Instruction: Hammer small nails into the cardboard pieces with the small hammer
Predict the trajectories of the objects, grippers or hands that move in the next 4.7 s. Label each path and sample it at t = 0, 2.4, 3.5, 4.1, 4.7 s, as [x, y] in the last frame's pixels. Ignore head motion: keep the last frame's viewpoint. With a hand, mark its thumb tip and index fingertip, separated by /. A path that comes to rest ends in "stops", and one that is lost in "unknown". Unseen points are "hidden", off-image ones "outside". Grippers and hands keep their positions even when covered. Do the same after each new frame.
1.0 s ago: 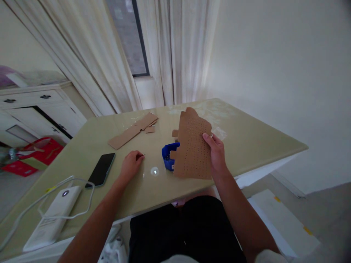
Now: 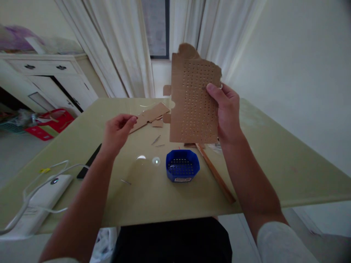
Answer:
perforated cardboard sheet: [194, 96] [167, 155] [172, 150] [172, 152] [170, 147]
small metal nail: [137, 117] hidden [170, 141] [164, 142] hidden
right hand: [207, 85]/[205, 88] [169, 143]/[169, 140] [171, 134]/[176, 135] [166, 140]/[176, 143] [167, 137]/[176, 140]

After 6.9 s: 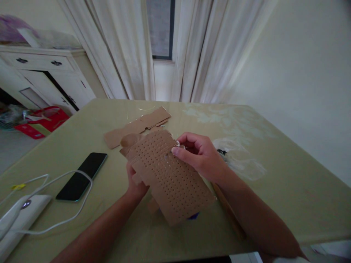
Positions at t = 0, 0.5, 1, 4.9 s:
perforated cardboard sheet: [166, 175] [175, 177] [174, 183] [162, 189]
right hand: [167, 154]/[175, 152] [169, 153]/[174, 149] [165, 158]/[172, 161] [164, 164]/[164, 165]

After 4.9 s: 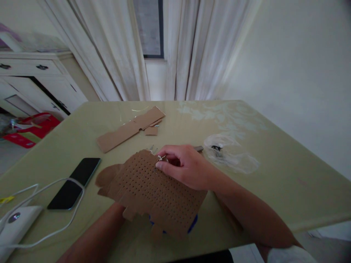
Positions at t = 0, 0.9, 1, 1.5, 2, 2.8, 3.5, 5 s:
perforated cardboard sheet: [155, 190] [165, 183] [172, 171] [176, 180] [175, 184] [172, 187] [173, 169] [175, 202]
small wooden-handled hammer: [222, 205] [222, 205] [222, 205] [222, 205] [222, 205] [222, 205] [222, 205] [204, 169]
right hand: [156, 164]/[156, 165] [163, 156]/[163, 154] [171, 146]/[172, 144] [165, 153]/[164, 150] [166, 159]/[164, 157] [163, 163]/[164, 164] [170, 148]/[171, 147] [198, 165]/[200, 163]

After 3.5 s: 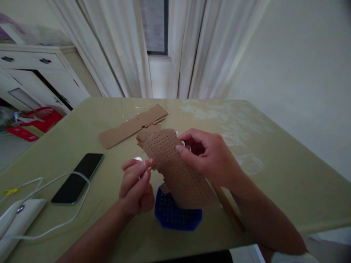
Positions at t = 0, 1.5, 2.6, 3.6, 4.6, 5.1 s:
perforated cardboard sheet: [178, 168] [178, 201] [182, 215] stops
small wooden-handled hammer: [223, 200] [208, 168] [243, 169] [211, 198] stops
right hand: [177, 147]/[177, 146] [201, 164]/[203, 163] [227, 167]/[228, 170] [203, 198]/[210, 203] stops

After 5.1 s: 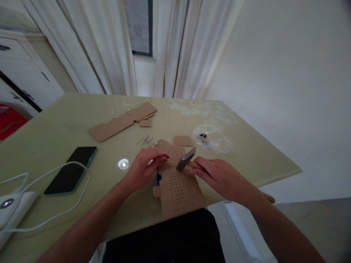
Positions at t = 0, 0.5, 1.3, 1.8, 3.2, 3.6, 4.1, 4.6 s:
small wooden-handled hammer: [197, 166] [198, 166] [189, 146] [187, 149] [188, 153] [188, 153] [209, 146] [237, 139]
left hand: [164, 156]/[169, 159] [165, 157]/[169, 159] [166, 158]/[169, 162] [165, 158]/[169, 163] [172, 171]/[173, 162] [172, 171]/[173, 159] [153, 146]/[156, 143] [152, 153]/[154, 151]
right hand: [192, 169]/[197, 172] [192, 169]/[195, 172] [181, 150]/[188, 154] [180, 153]/[185, 157] [181, 156]/[184, 160] [180, 158]/[182, 161] [203, 148]/[203, 153] [240, 134]/[228, 137]

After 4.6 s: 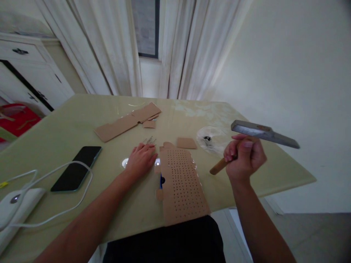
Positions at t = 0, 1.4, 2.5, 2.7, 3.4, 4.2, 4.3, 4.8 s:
small wooden-handled hammer: [244, 145] [237, 151] [226, 153] [219, 153] [198, 152] [198, 153] [198, 151] [194, 158]
left hand: [155, 154]/[157, 152] [166, 158]/[169, 160] [171, 161]/[175, 164] [173, 162]/[176, 164] [173, 162]/[176, 164] [173, 163]/[175, 165] [173, 163]/[175, 165] [174, 167]/[176, 163]
right hand: [247, 139]/[234, 141] [236, 150]/[225, 152] [222, 154]/[213, 159] [212, 154]/[204, 156] [190, 156]/[195, 160] [189, 156]/[192, 159] [189, 156]/[192, 161] [188, 161]/[192, 165]

